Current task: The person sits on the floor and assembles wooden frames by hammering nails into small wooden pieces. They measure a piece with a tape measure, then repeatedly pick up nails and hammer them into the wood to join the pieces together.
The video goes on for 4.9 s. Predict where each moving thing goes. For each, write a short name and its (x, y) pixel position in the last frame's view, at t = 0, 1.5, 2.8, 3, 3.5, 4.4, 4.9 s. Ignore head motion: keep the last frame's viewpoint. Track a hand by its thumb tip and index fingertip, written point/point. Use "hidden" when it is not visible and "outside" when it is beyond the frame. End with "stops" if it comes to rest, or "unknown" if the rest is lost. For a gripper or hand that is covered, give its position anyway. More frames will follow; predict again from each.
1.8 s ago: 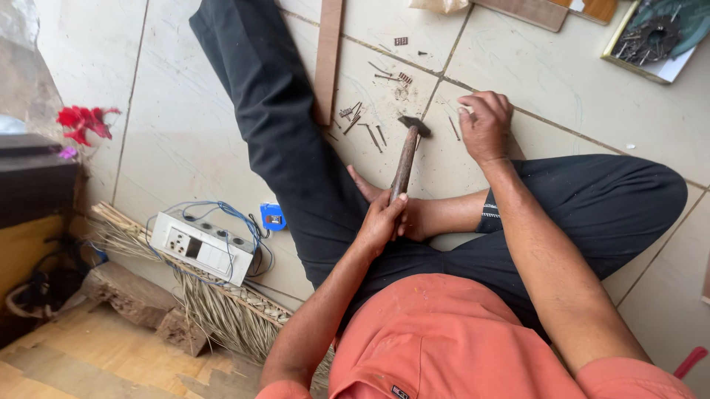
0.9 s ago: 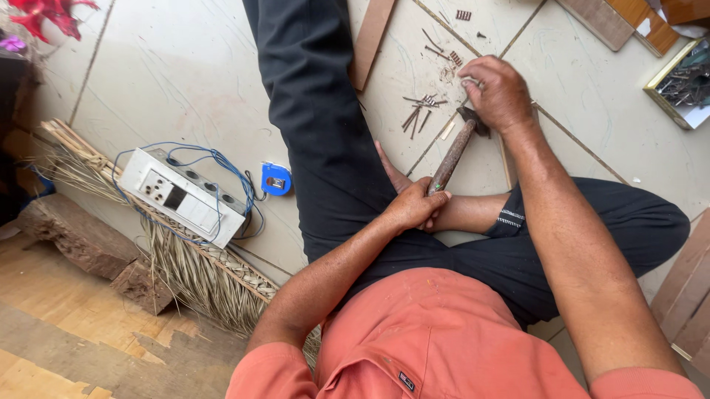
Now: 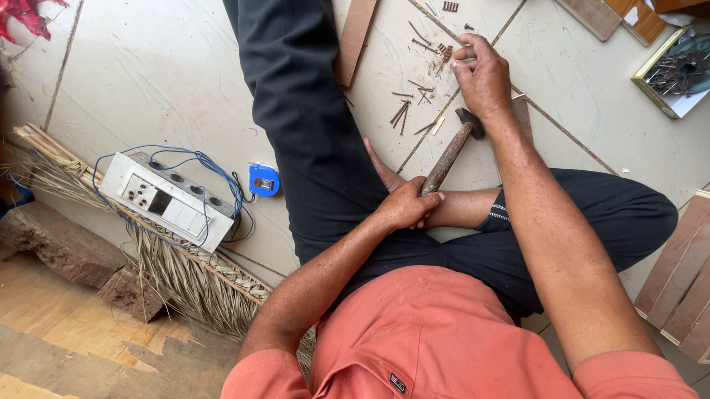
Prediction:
hammer with wooden handle: (448, 157) (447, 159) (429, 148) stops
small nail: hidden (448, 90) (495, 113) (491, 109) stops
left hand: (442, 195)/(430, 194) (439, 195)/(427, 194) (420, 188)/(414, 186) stops
right hand: (449, 66)/(451, 52) (451, 89)/(446, 80) (497, 114)/(497, 107) (491, 112)/(496, 104) (490, 109)/(494, 107) stops

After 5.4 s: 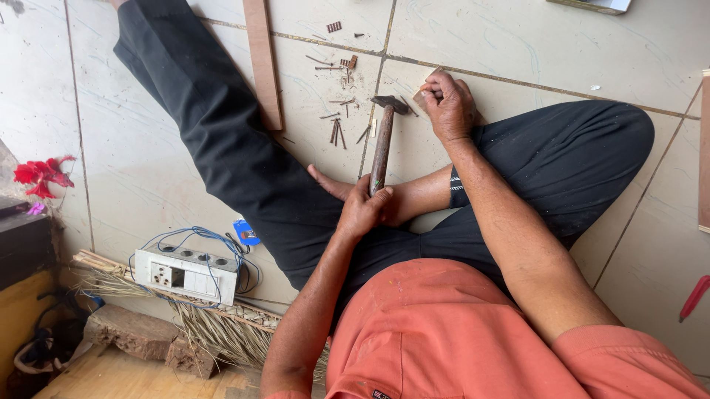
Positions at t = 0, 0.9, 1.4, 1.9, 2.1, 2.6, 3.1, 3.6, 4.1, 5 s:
hammer with wooden handle: (382, 146) (397, 124) (401, 124) (390, 128) (394, 121) (394, 126) (328, 123) (330, 116) (332, 116) (326, 123)
joined two-slat wooden panel: (466, 109) (474, 112) (444, 97) (437, 97) (436, 95) (434, 94) (435, 89) (444, 87) (531, 51) (531, 51)
left hand: (391, 187)/(383, 176) (392, 172)/(373, 152) (388, 180)/(375, 156) (381, 174)/(368, 152) (382, 170)/(370, 150) (385, 171)/(370, 150) (343, 160)/(345, 164) (352, 144)/(353, 149) (352, 149)/(353, 152) (340, 159)/(339, 163)
right hand: (424, 92)/(428, 82) (417, 94)/(424, 83) (416, 117)/(433, 94) (416, 116)/(432, 94) (417, 116)/(433, 93) (417, 116)/(433, 94) (423, 113)/(442, 80) (460, 108)/(453, 64) (466, 94)/(467, 66) (451, 90)/(467, 58)

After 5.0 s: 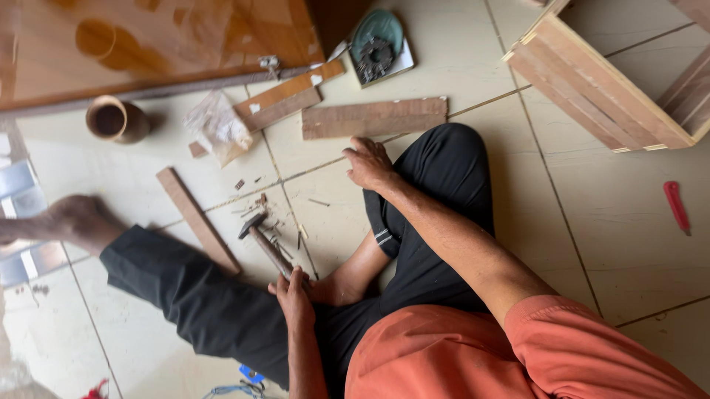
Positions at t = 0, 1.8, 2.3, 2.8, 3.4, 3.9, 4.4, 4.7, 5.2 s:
hammer with wooden handle: (270, 248) (280, 239) (278, 239) (277, 239) (280, 229) (283, 222) stops
plywood strip: hidden hidden outside outside outside (479, 71) (339, 179) (339, 192) (347, 192)
plywood strip: hidden hidden hidden hidden hidden (450, 60) (316, 182) (316, 189) (325, 183)
left hand: (296, 268)/(299, 271) (319, 263)/(291, 264) (318, 262)/(290, 259) (317, 262)/(290, 259) (317, 247)/(293, 242) (316, 244)/(300, 236) (358, 235)/(361, 230) (361, 247)/(365, 240) (365, 252)/(362, 239)

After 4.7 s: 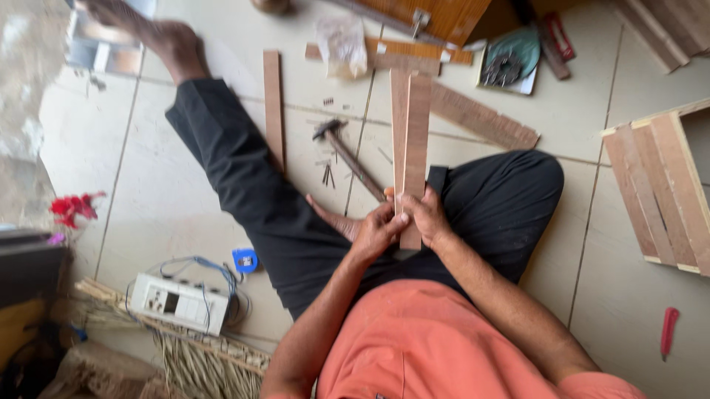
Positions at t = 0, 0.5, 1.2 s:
plywood strip: (416, 161) (423, 165) (558, 148)
plywood strip: (398, 147) (408, 147) (380, 169)
left hand: (406, 216)/(407, 215) (408, 222)/(405, 212) (386, 215)/(387, 211)
right hand: (402, 197)/(398, 182) (405, 190)/(411, 173) (534, 173)/(550, 155)

